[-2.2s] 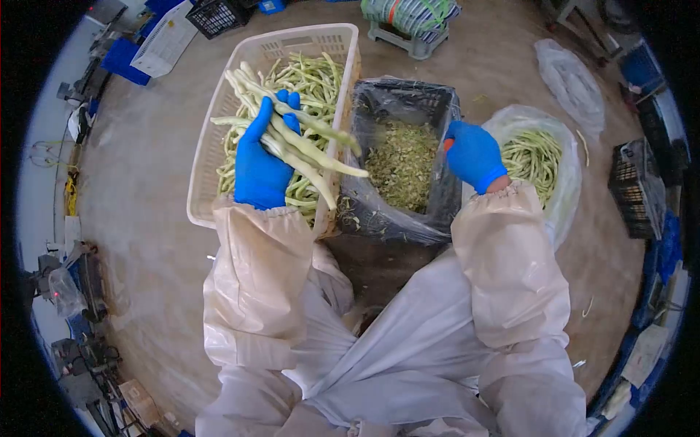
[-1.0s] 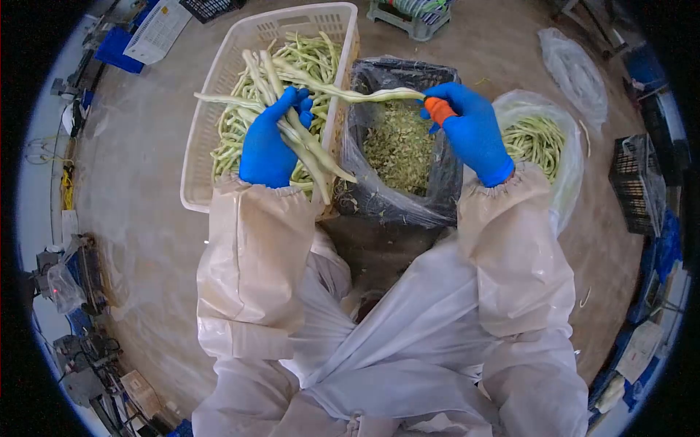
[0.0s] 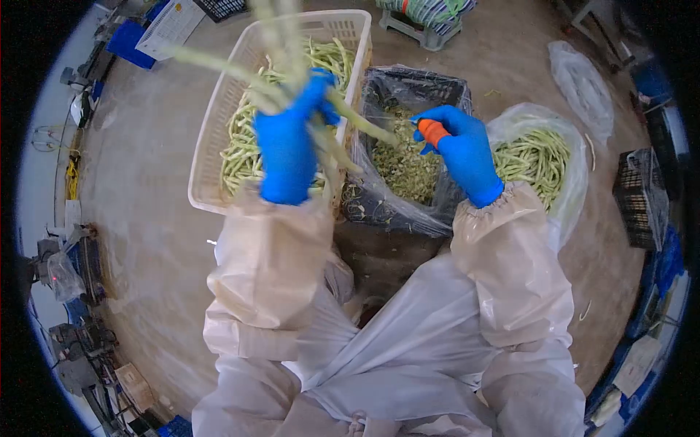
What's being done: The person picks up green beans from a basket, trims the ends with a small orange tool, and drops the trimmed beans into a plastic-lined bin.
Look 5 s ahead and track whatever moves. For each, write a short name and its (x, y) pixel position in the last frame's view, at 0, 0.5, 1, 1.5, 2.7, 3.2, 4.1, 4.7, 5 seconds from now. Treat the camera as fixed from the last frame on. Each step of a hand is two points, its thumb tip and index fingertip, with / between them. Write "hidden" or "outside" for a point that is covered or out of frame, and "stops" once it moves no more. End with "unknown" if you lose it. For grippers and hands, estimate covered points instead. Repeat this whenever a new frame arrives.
bunch of green beans: (297, 104) (188, 132) (194, 120) (355, 128) (373, 135) (382, 144) (273, 115) (289, 117) (307, 125)
small orange trimming tool: (432, 131) (462, 117) (455, 135) (468, 105) (462, 117) (446, 124) (471, 126) (413, 145) (454, 118)
left hand: (319, 84)/(322, 80) (173, 110)/(180, 107) (205, 97)/(204, 100) (376, 136)/(381, 131) (394, 144)/(395, 131) (406, 149)/(404, 136) (250, 88)/(255, 79) (277, 87)/(282, 79) (318, 102)/(325, 98)
right hand: (423, 125)/(418, 123) (463, 114)/(464, 109) (456, 128)/(455, 113) (460, 99)/(457, 75) (458, 111)/(442, 110) (437, 118)/(433, 113) (466, 114)/(460, 101) (404, 140)/(393, 138) (448, 112)/(443, 106)

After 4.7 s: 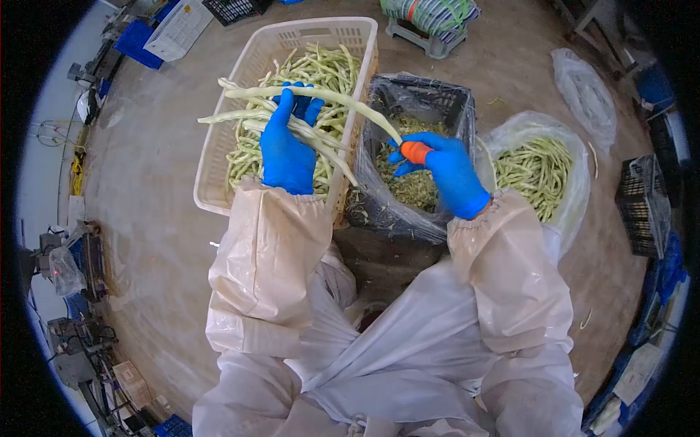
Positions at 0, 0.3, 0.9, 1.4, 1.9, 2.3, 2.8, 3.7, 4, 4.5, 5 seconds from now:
bunch of green beans: (295, 122) (313, 130) (290, 130) (393, 122) (412, 130) (377, 122) (187, 129) (374, 140) (386, 148) (378, 128) (373, 132)
small orange trimming tool: (416, 152) (456, 126) (475, 120) (430, 150) (427, 160) (442, 141) (479, 116) (450, 121) (448, 128) (464, 123) (457, 136)
left hand: (284, 93)/(290, 85) (324, 108)/(331, 104) (293, 102)/(299, 102) (412, 139)/(400, 132) (414, 149)/(404, 133) (410, 133)/(402, 125) (159, 109)/(165, 97) (399, 148)/(404, 147) (408, 150)/(416, 144) (387, 153)/(386, 140) (379, 152)/(377, 141)
right hand: (408, 147)/(396, 145) (451, 120)/(446, 114) (469, 115)/(469, 106) (428, 147)/(421, 129) (428, 158)/(423, 146) (433, 136)/(420, 134) (476, 113)/(475, 111) (442, 114)/(430, 110) (440, 120)/(424, 117) (460, 119)/(452, 101) (452, 133)/(446, 127)

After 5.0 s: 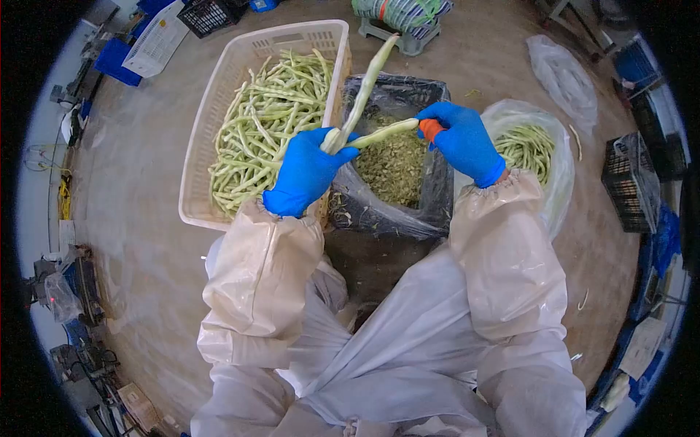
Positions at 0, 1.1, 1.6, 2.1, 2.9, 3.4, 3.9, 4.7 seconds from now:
bunch of green beans: (347, 133) (283, 130) (375, 142) (368, 157) (143, 159) (285, 129) (378, 175) (311, 130)
small orange trimming tool: (431, 130) (387, 148) (396, 158) (396, 144) (468, 106) (426, 118) (445, 105) (381, 159)
left hand: (354, 153)/(351, 142) (266, 102)/(282, 89) (378, 152)/(378, 135) (370, 149)/(376, 131) (128, 142)/(130, 137) (319, 128)/(328, 120) (387, 145)/(398, 177) (317, 112)/(321, 117)
right hand: (426, 127)/(419, 122) (381, 145)/(370, 140) (390, 155)/(382, 144) (390, 146)/(382, 139) (464, 104)/(465, 96) (420, 113)/(419, 100) (437, 95)/(415, 90) (372, 156)/(364, 144)

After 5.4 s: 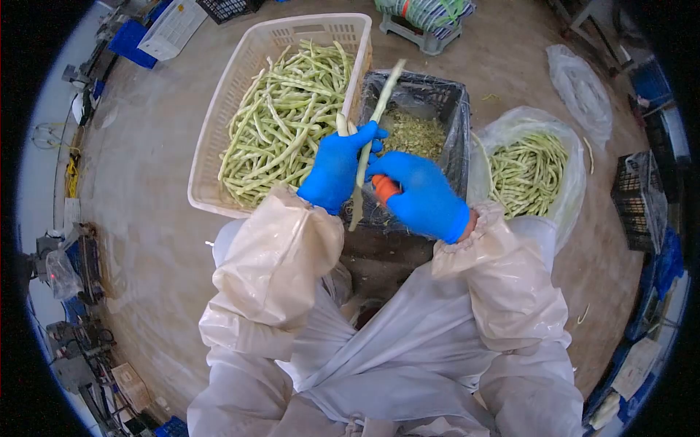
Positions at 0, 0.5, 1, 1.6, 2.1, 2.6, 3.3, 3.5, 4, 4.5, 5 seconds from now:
bunch of green beans: (361, 147) (366, 141) (388, 153) (384, 138) (362, 137) (242, 114) (338, 144) (287, 116) (299, 107) (378, 139) (380, 139)
small orange trimming tool: (384, 188) (480, 112) (463, 117) (435, 143) (421, 136) (424, 154) (401, 150) (415, 143) (430, 125) (408, 154) (417, 141)
left hand: (370, 125)/(379, 135) (386, 143)/(380, 143) (400, 151)/(399, 155) (390, 150)/(380, 138) (377, 119)/(377, 126) (222, 85)/(234, 80) (346, 105)/(361, 112) (283, 87)/(292, 88) (331, 107)/(330, 101) (398, 156)/(395, 125) (394, 146)/(384, 143)
right hand: (381, 184)/(373, 174) (479, 101)/(478, 90) (459, 113)/(449, 110) (430, 135)/(426, 131) (411, 132)/(401, 127) (421, 137)/(421, 120) (390, 145)/(386, 151) (404, 140)/(402, 147) (423, 122)/(422, 107) (403, 153)/(394, 141) (410, 137)/(403, 132)

